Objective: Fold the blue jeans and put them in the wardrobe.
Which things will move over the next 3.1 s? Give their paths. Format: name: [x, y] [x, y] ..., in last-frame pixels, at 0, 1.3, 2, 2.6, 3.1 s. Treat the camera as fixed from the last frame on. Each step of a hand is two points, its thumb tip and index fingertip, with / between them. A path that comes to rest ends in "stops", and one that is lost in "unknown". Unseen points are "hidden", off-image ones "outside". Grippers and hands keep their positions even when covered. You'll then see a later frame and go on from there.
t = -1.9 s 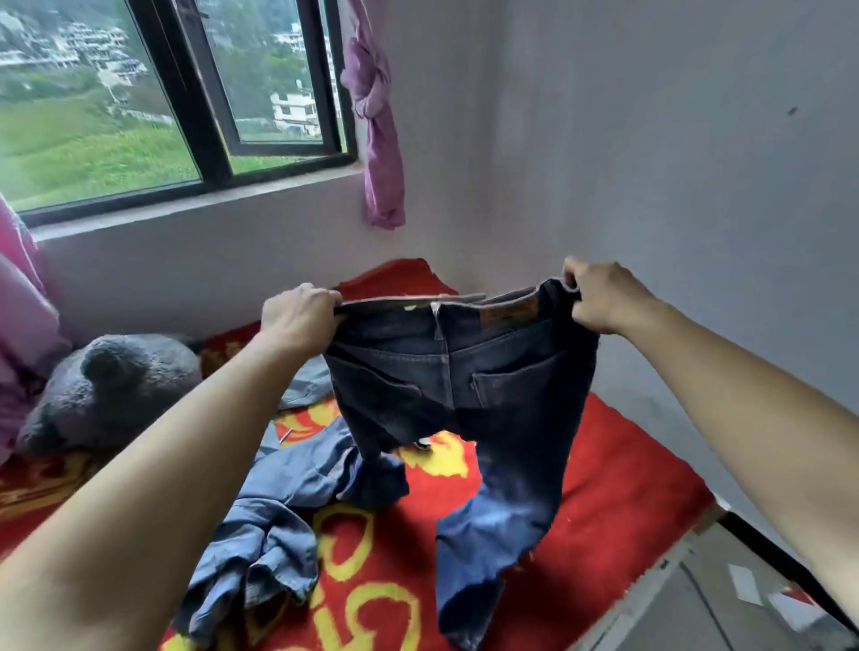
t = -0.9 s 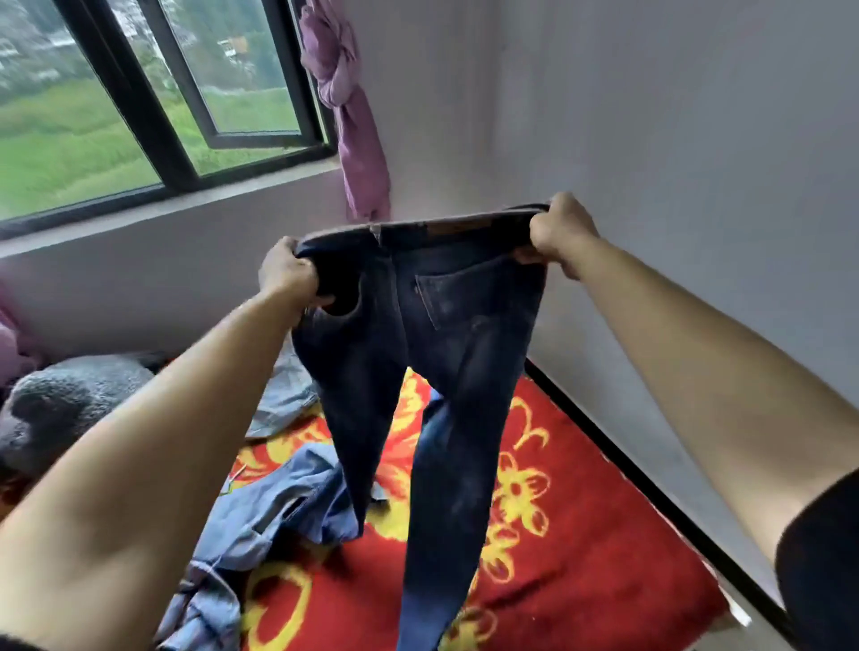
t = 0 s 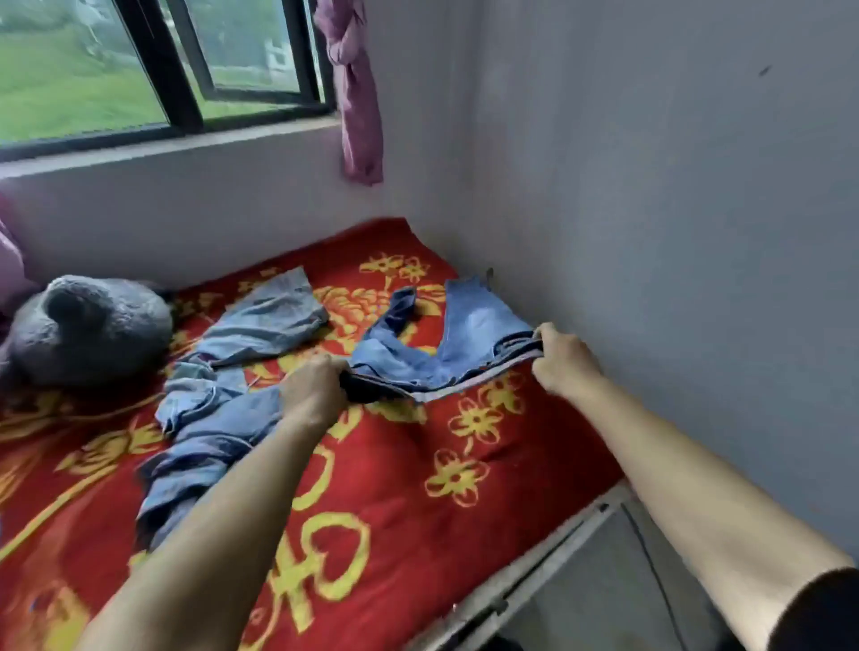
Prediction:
blue jeans: [450, 352] [416, 545] [416, 544] [361, 538] [370, 480]
left hand: [335, 384]/[350, 374] outside outside outside [333, 516]/[312, 506]
right hand: [545, 359]/[539, 342] outside [479, 549]/[484, 549] [304, 588]/[313, 580] [397, 457]/[400, 443]

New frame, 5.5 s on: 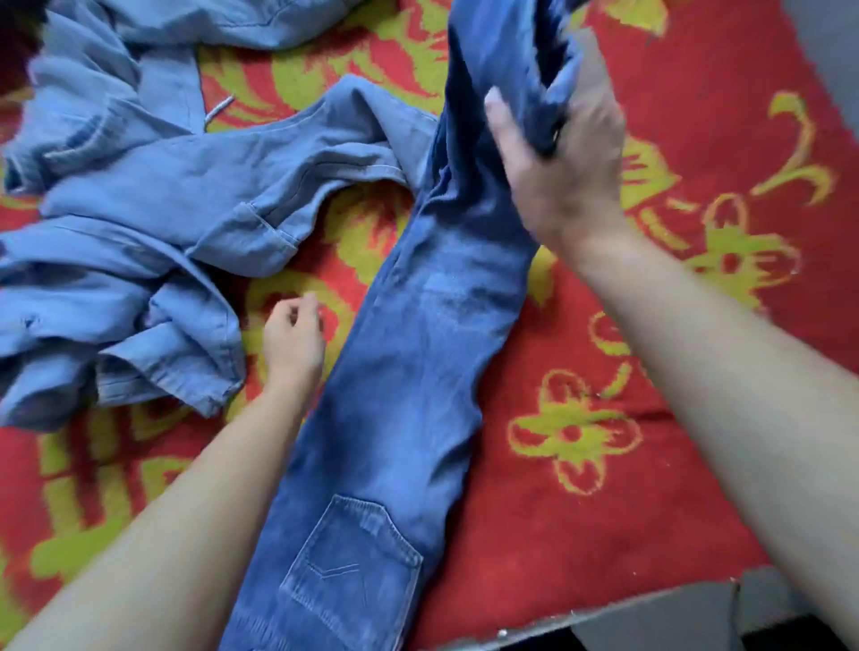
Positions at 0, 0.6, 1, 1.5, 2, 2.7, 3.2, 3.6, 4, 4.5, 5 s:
blue jeans: [423, 336] [407, 429] [413, 422] [403, 409] [404, 399] [417, 406] [282, 622] [330, 561] [319, 574] [307, 590] [332, 572]
left hand: [314, 293]/[323, 308] [369, 332]/[362, 343] [384, 295]/[374, 320] [407, 294]/[436, 233] [415, 283]/[427, 235] [407, 424]/[387, 376] [29, 545]/[198, 478] outside outside outside outside
right hand: [508, 107]/[525, 96] [481, 409]/[446, 396] [493, 282]/[499, 317] [456, 354]/[485, 272] [458, 338]/[484, 276] [480, 261]/[505, 254] [311, 585]/[314, 533] outside [351, 590]/[362, 502] [355, 555]/[389, 517] [388, 568]/[413, 528]

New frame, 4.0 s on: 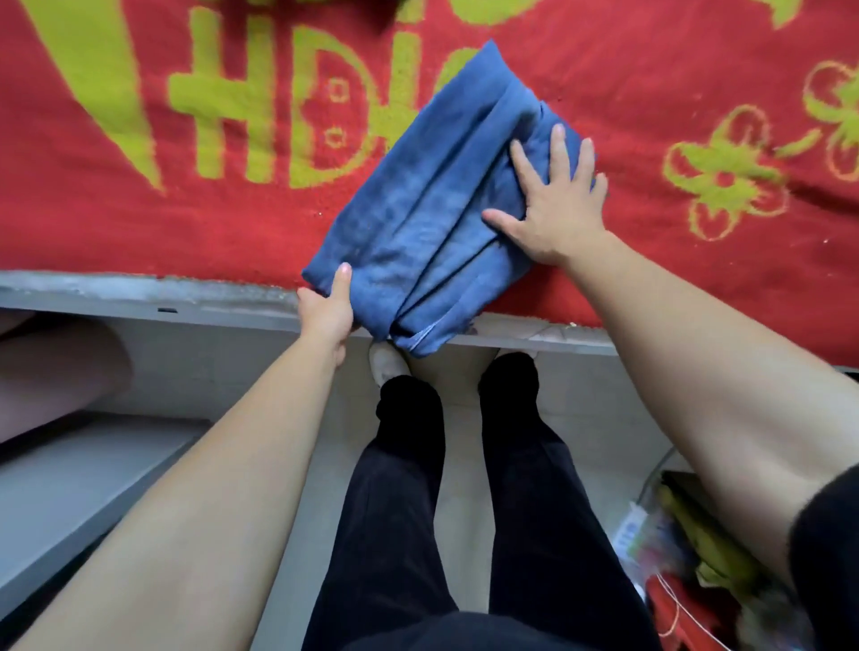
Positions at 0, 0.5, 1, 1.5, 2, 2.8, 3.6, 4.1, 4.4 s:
blue jeans: [440, 215] [451, 197] [469, 201] [485, 134] [500, 119] [500, 135] outside hidden hidden
left hand: [345, 255]/[336, 279] [384, 241]/[387, 247] [394, 233]/[386, 257] [406, 189]/[415, 205] [359, 177]/[351, 185] [463, 131]/[408, 123] outside unknown
right hand: [484, 217]/[516, 151] [539, 150]/[554, 157] [551, 185]/[559, 188] [609, 82]/[624, 96] [464, 206]/[472, 244] [530, 159]/[545, 188] outside unknown

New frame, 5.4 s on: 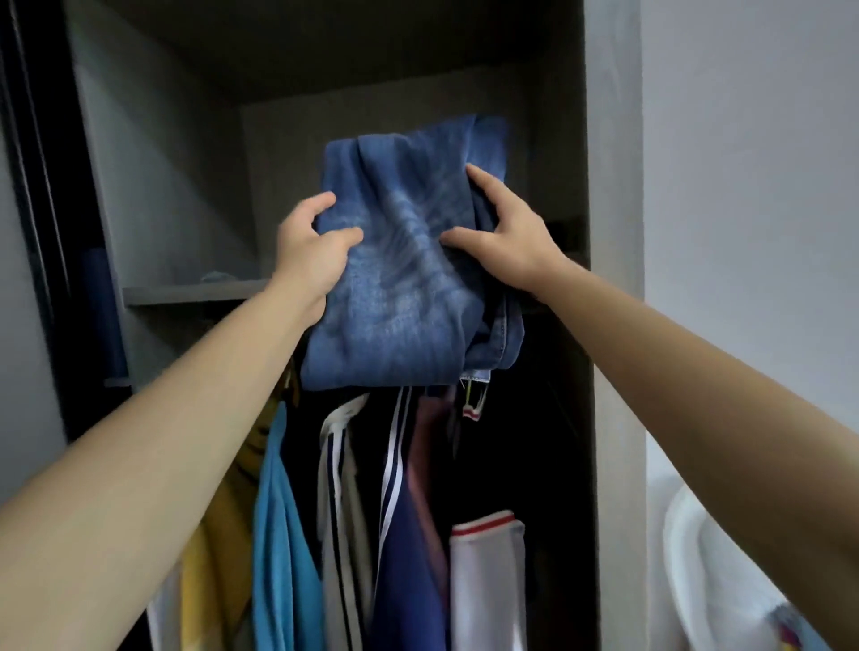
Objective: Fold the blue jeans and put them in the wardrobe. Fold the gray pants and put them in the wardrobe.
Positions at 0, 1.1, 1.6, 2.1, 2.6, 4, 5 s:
blue jeans: [409, 262] [467, 150] [481, 203] [490, 213] [453, 214] hidden hidden
left hand: [359, 229]/[334, 192] [422, 135]/[413, 118] [459, 174]/[461, 192] [468, 227]/[475, 205] [399, 211]/[399, 185] unknown
right hand: [442, 233]/[466, 164] [477, 123]/[489, 83] [513, 180]/[517, 191] [511, 192]/[526, 199] [466, 226]/[480, 199] unknown

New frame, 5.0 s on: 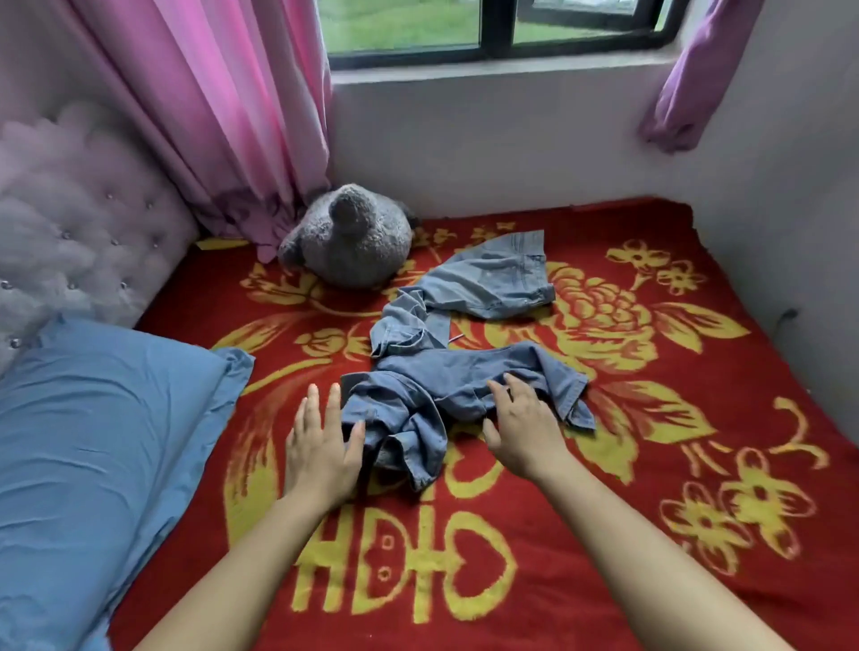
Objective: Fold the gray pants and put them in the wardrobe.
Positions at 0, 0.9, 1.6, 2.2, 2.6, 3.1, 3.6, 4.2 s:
gray-blue drawstring cargo pants: [443, 389] [417, 486] [415, 474] [408, 495] [394, 508] [415, 521] [430, 545] [432, 553]
left hand: [359, 419]/[332, 383] [348, 603]/[337, 618] [343, 507]/[345, 494] [351, 585]/[352, 589] [304, 486]/[285, 475] [319, 536]/[335, 520] [342, 573]/[334, 559] [349, 614]/[335, 598]
right hand: [484, 416]/[493, 377] [511, 539]/[513, 539] [416, 479]/[420, 471] [427, 531]/[439, 529] [380, 484]/[375, 456] [348, 454]/[366, 436] [406, 510]/[422, 500] [454, 527]/[449, 504]

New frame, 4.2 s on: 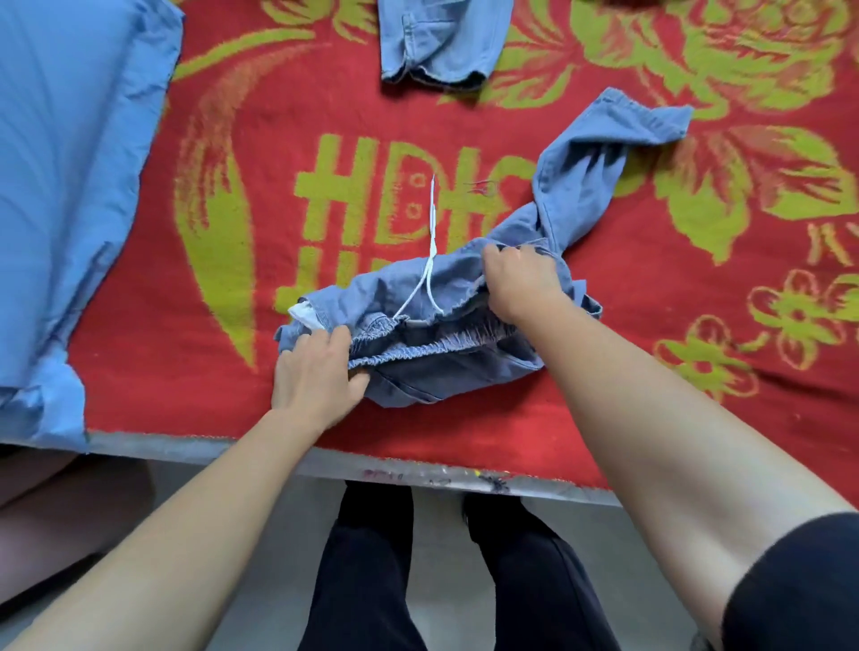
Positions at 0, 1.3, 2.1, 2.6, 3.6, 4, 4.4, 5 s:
gray-blue drawstring cargo pants: [456, 315] hidden hidden outside [529, 383] [527, 386] [549, 363] [469, 322]

